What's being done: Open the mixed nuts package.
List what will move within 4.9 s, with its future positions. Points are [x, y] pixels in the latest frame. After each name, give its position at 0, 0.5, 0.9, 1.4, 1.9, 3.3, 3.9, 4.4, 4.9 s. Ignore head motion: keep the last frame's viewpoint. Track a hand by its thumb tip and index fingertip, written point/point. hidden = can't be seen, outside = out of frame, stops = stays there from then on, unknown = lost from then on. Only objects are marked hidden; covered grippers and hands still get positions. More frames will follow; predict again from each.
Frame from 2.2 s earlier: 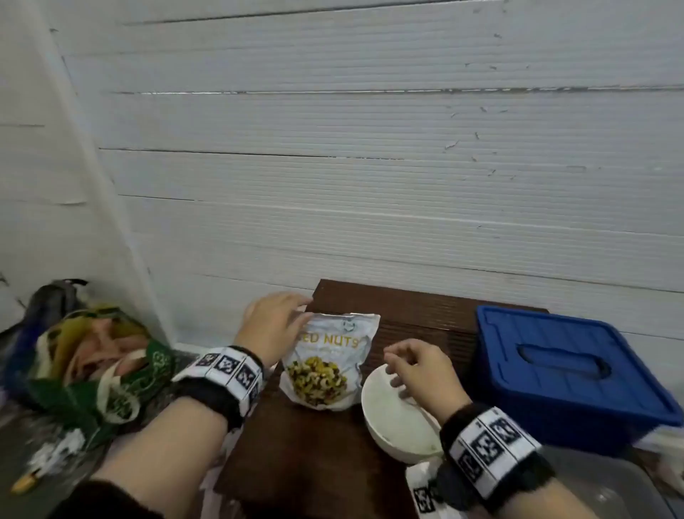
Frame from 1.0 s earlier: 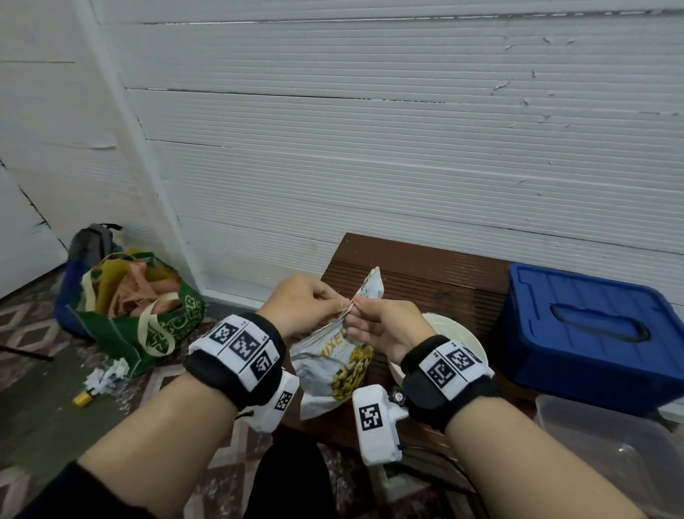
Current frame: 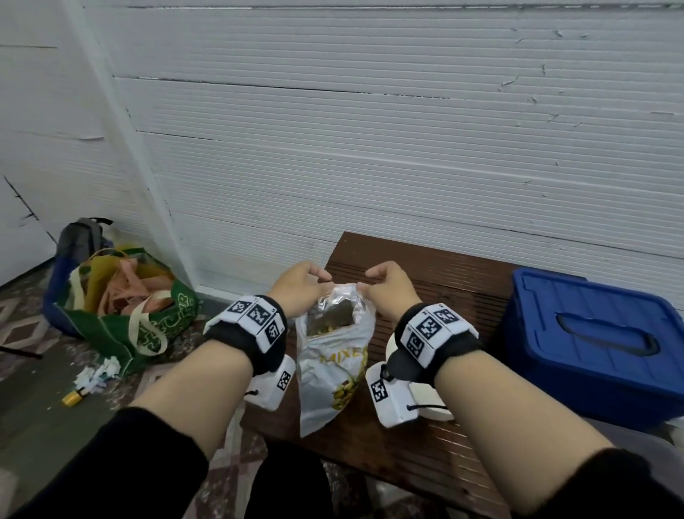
foil mixed nuts pouch: [333, 356] [332, 336] [334, 336] [329, 338] [330, 339] [335, 345] [331, 347] [335, 354] [336, 343]
left hand: [335, 288]/[330, 282] [284, 283]/[282, 270] [297, 287]/[300, 281] [288, 311]/[300, 302] [302, 280]/[298, 280] [306, 330]/[305, 332] [298, 308]/[293, 316] [283, 321]/[288, 310] [296, 301]/[274, 301]
right hand: [355, 287]/[365, 280] [335, 289]/[361, 291] [360, 284]/[371, 268] [370, 301]/[382, 288] [370, 294]/[384, 285] [379, 316]/[371, 322] [365, 303]/[376, 319] [375, 320]/[370, 322] [373, 310]/[376, 297]

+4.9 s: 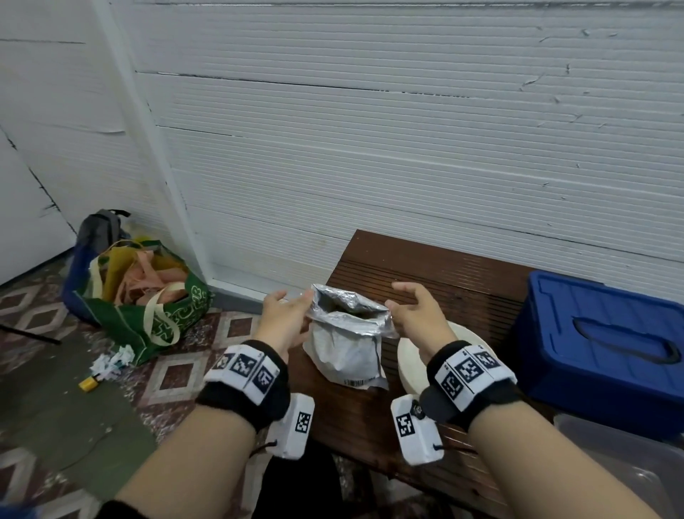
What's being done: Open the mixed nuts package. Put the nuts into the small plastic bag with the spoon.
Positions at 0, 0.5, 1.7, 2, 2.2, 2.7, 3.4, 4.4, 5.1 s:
foil mixed nuts pouch: [348, 338] [342, 347] [356, 348] [361, 344] [361, 341] [361, 344] [352, 339] [362, 339] [361, 341]
metal spoon: hidden hidden hidden hidden hidden hidden [479, 385] [479, 385] [466, 366]
left hand: [311, 295]/[288, 294] [326, 298]/[302, 305] [335, 293]/[340, 301] [340, 299]/[345, 297] [339, 300]/[347, 302] [351, 324]/[333, 290] [351, 339]/[339, 295] [366, 307]/[355, 281] [350, 298]/[347, 282]
right hand: [386, 307]/[390, 294] [370, 328]/[378, 311] [370, 286]/[375, 282] [382, 301]/[389, 288] [389, 306]/[393, 289] [382, 292]/[377, 275] [371, 329]/[368, 294] [395, 300]/[386, 283] [467, 378]/[472, 371]

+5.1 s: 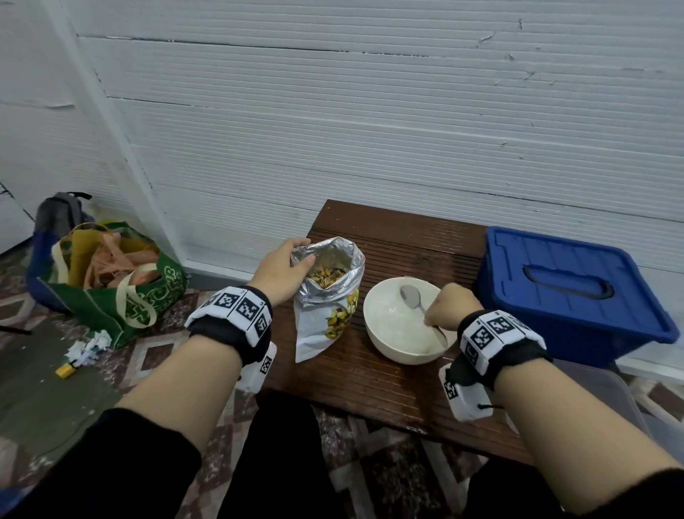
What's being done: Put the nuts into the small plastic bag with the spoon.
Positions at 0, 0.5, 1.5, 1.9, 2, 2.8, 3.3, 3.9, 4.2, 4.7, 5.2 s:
metal spoon: [422, 310] [417, 230] [354, 256] stops
clear plastic tub: [593, 401] [593, 401] [593, 401] [593, 401] [593, 401] [593, 401] [603, 412] [548, 391] [558, 390] stops
white bowl: [408, 320] [408, 320] [408, 320] [412, 320] [412, 320] [409, 341] [404, 345] stops
right hand: [428, 325]/[433, 320] [421, 201]/[442, 202] [347, 243]/[362, 238] [377, 348]/[388, 339] [382, 351]/[388, 350] [386, 383]/[390, 379] [489, 352]/[496, 361] [477, 360]/[486, 367] [415, 343]/[413, 325] [389, 353]/[385, 352] [412, 298]/[407, 305]

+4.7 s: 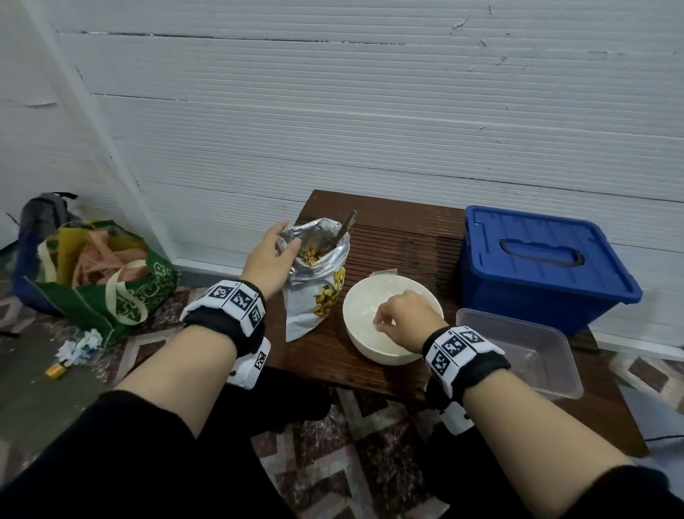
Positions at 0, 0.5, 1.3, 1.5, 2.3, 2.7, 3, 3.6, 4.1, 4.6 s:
metal spoon: [342, 231] [342, 231] hidden hidden [342, 231] [358, 243] [362, 236] [378, 213] [340, 196] [358, 202]
small clear plastic bag: hidden [377, 267] [320, 221] [315, 224] [288, 232] [301, 240] [304, 238] [301, 237] [306, 231] [297, 229]
left hand: [298, 241]/[288, 221] [302, 235]/[282, 220] [343, 241]/[325, 183] [339, 246]/[322, 192] [309, 244]/[301, 218] [326, 254]/[317, 223] [327, 249]/[316, 218] [320, 248]/[310, 222] [327, 240]/[315, 227] [317, 236]/[308, 229]
right hand: [374, 325]/[371, 324] [393, 267]/[388, 274] [341, 207]/[335, 220] [331, 216]/[328, 226] [345, 212]/[346, 230] [371, 217]/[361, 233] [389, 203]/[375, 220] [419, 175]/[398, 190] [359, 162]/[346, 178] [377, 164]/[364, 181]

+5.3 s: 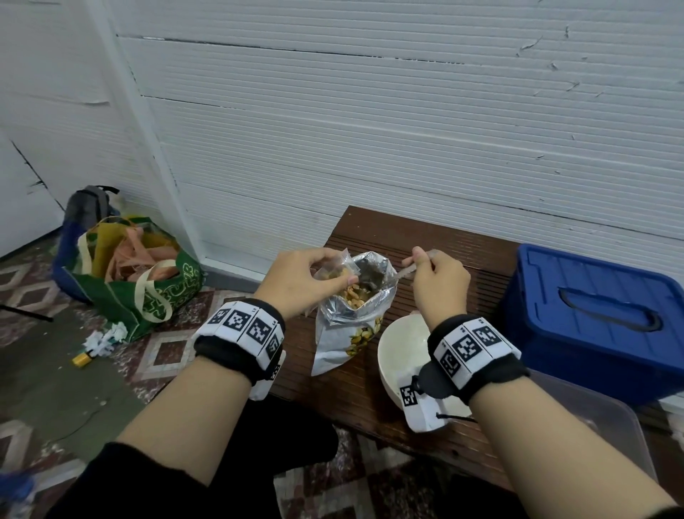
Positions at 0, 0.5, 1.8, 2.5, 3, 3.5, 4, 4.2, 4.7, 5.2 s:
metal spoon: [402, 273] [416, 255] [388, 255] [400, 272] [409, 256] [405, 241] [398, 240] [396, 242] [394, 234] [399, 231]
small clear plastic bag: [336, 269] [332, 267] [336, 263] [335, 266] [332, 264] [341, 267] [350, 264] stops
left hand: [358, 281]/[347, 265] [353, 279]/[344, 270] [355, 272]/[344, 261] [354, 274]/[341, 258] [352, 272]/[336, 255] [361, 280]/[350, 262] [377, 278]/[362, 262] stops
right hand: [420, 248]/[402, 266] [466, 222]/[441, 237] [400, 229]/[389, 240] [416, 246]/[399, 266] [455, 221]/[432, 236] [445, 203]/[423, 222] [432, 203]/[412, 222] [429, 204]/[410, 222] [424, 194]/[406, 215] [433, 188]/[414, 208]

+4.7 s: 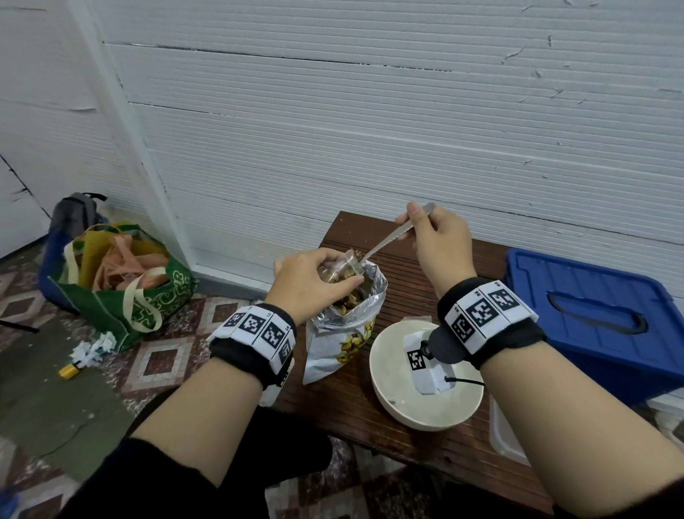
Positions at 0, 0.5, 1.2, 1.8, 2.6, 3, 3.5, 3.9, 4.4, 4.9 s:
metal spoon: [384, 242] [388, 239] [400, 249] [390, 281] stops
small clear plastic bag: [341, 270] [340, 271] [320, 261] [360, 249] [481, 291] [532, 343] [516, 406] [514, 405] [513, 422] [513, 422]
small clear plastic bag: hidden hidden hidden hidden hidden hidden [421, 325] [419, 328] [430, 319] [457, 318]
left hand: [368, 280]/[350, 271] [368, 283]/[351, 269] [345, 266]/[332, 264] [378, 250]/[373, 230] [475, 303]/[465, 260] [506, 348]/[489, 298] [423, 335]/[419, 312] [410, 333]/[410, 315] [416, 307]/[423, 298] [434, 305]/[436, 290]
right hand: [413, 202]/[395, 223] [421, 196]/[402, 216] [437, 208]/[420, 224] [410, 213]/[398, 239] [476, 244]/[484, 280] [541, 318]/[541, 333] [518, 382]/[516, 393] [517, 363]/[517, 389] [489, 344]/[485, 343] [473, 339]/[473, 339]

